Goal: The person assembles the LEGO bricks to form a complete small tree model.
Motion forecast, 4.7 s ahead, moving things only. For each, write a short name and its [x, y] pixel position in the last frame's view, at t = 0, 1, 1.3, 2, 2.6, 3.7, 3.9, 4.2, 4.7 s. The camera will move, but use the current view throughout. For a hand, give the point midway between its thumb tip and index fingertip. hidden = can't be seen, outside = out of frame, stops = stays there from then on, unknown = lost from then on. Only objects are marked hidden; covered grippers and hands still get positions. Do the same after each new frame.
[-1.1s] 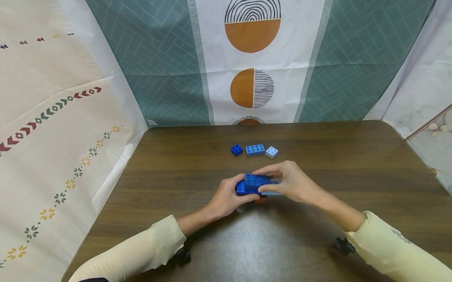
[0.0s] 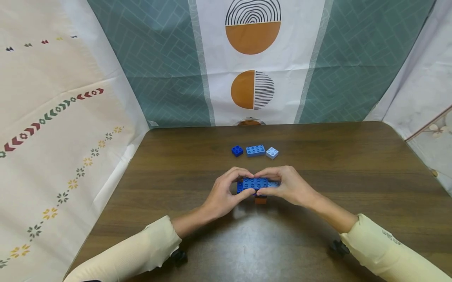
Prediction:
right hand: [253, 186] [258, 185] [258, 186] [258, 186] [259, 185] [269, 144] [270, 146] [270, 148] [270, 150]

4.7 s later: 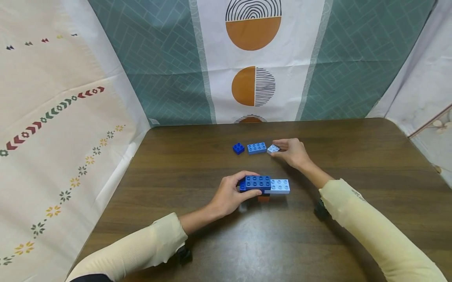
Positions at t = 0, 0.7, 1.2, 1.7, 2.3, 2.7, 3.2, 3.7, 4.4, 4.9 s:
pale blue 2x2 LEGO brick: [273, 150] [275, 152] [277, 164] [278, 178] [277, 181] stops
left hand: [259, 185] [259, 184] [258, 184] [258, 185] [258, 185] [259, 185] [259, 186] [259, 185] [259, 186] [248, 157]
right hand: [271, 147] [273, 150] [274, 164] [274, 178] [272, 182] [270, 183] stops

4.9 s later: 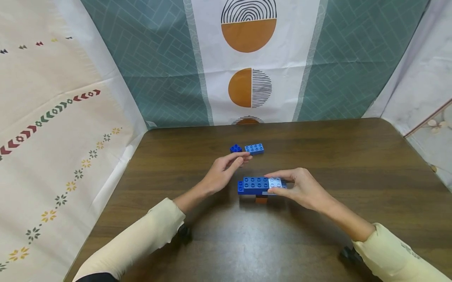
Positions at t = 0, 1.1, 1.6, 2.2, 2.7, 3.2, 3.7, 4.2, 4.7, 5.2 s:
light blue 2x4 LEGO brick: [254, 148] [254, 148] [255, 148] [256, 154] [259, 161] [261, 173] [260, 179] stops
left hand: [245, 158] [246, 147] [248, 148] [249, 154] [250, 163] [251, 175] [252, 181] stops

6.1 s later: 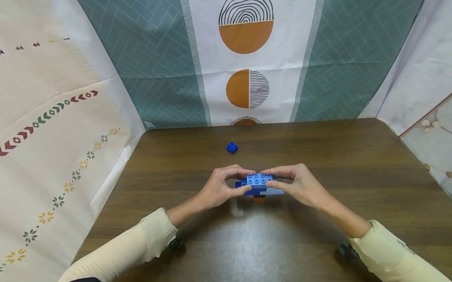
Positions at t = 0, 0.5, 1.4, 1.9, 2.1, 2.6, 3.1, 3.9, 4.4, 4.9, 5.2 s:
left hand: [251, 182] [252, 180] [252, 180] [251, 178] [247, 169] [229, 139] [224, 140] [229, 145] [230, 145] [231, 146] [237, 150]

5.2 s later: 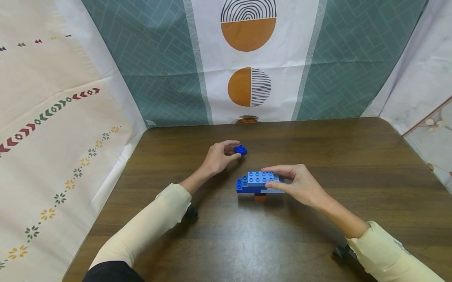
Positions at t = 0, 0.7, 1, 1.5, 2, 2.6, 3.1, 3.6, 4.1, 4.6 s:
dark blue 2x2 LEGO brick: [240, 150] [252, 156] [255, 158] [260, 170] [261, 173] stops
left hand: [238, 149] [249, 155] [251, 157] [255, 168] [257, 173] [257, 176] [257, 176] [257, 176] [256, 176] [248, 182]

